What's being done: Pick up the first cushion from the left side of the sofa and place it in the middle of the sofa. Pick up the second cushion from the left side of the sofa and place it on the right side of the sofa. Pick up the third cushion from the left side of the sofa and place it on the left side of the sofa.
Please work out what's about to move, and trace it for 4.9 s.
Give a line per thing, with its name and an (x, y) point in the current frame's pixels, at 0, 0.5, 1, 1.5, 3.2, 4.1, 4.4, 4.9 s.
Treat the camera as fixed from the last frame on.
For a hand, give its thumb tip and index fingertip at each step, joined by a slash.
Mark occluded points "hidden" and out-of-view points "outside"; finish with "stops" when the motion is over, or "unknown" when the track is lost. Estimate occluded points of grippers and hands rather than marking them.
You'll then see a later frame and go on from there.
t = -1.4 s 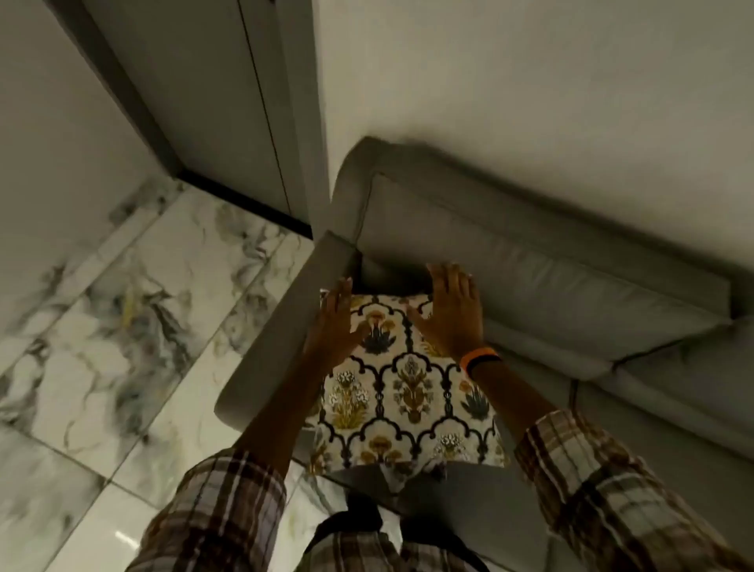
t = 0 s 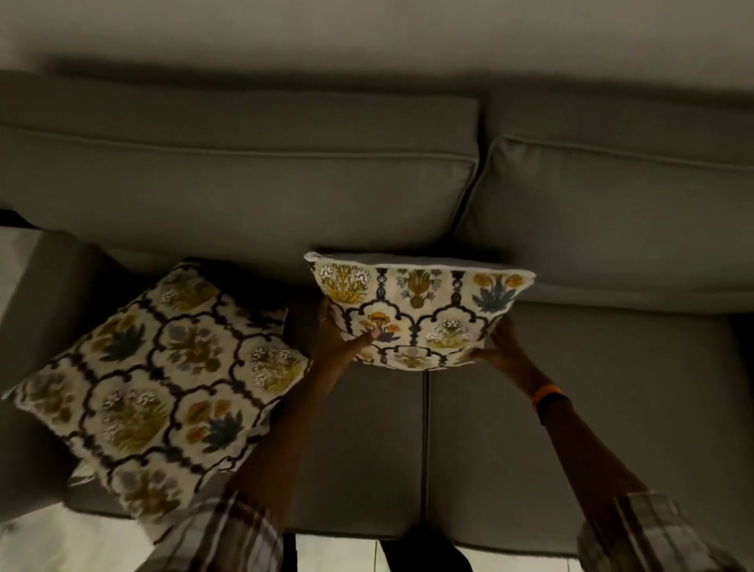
floral patterned cushion: (417, 313) (429, 302) stops
floral patterned cushion: (163, 387) (163, 387) (163, 387) (154, 392) outside (591, 373) hidden hidden
floral patterned cushion: hidden hidden (90, 462) (90, 462) (90, 462) (90, 462) (90, 462) (153, 338)
left hand: (378, 337)/(342, 295) (387, 327)/(348, 285) (282, 362)/(241, 335) (69, 404)/(57, 422) (724, 355)/(671, 315) (319, 421)/(297, 384) (157, 409)/(123, 385) (88, 371)/(61, 341)
right hand: (468, 359)/(489, 305) (474, 323)/(500, 289) (339, 371)/(367, 343) (204, 317)/(229, 303) outside (365, 414)/(397, 385) (236, 402)/(271, 370) (177, 351)/(213, 326)

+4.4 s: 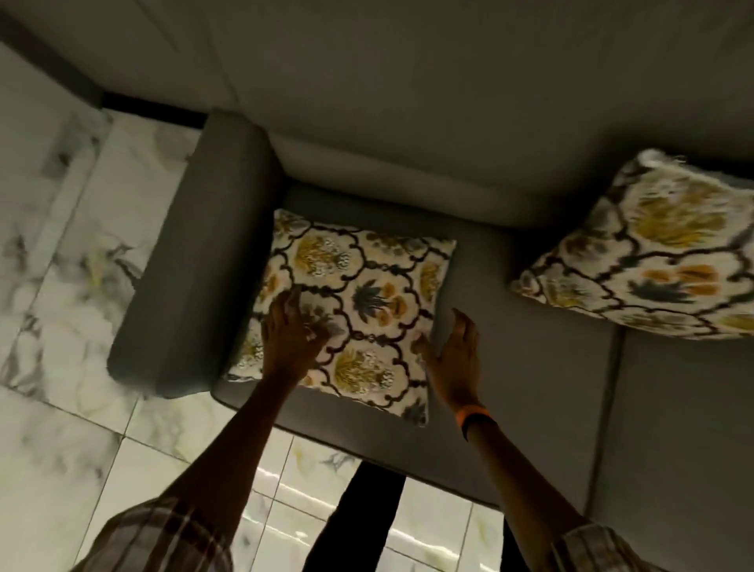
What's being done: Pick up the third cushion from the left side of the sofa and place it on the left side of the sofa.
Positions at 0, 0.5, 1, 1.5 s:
floral patterned cushion: (348, 313) (340, 246) (334, 180) (311, 187)
left hand: (335, 326)/(295, 292) (276, 268)/(244, 231) (281, 183)/(239, 151) (402, 298)/(359, 274)
right hand: (415, 338)/(452, 310) (378, 265)/(409, 244) (366, 216)/(386, 191) (453, 292)/(488, 279)

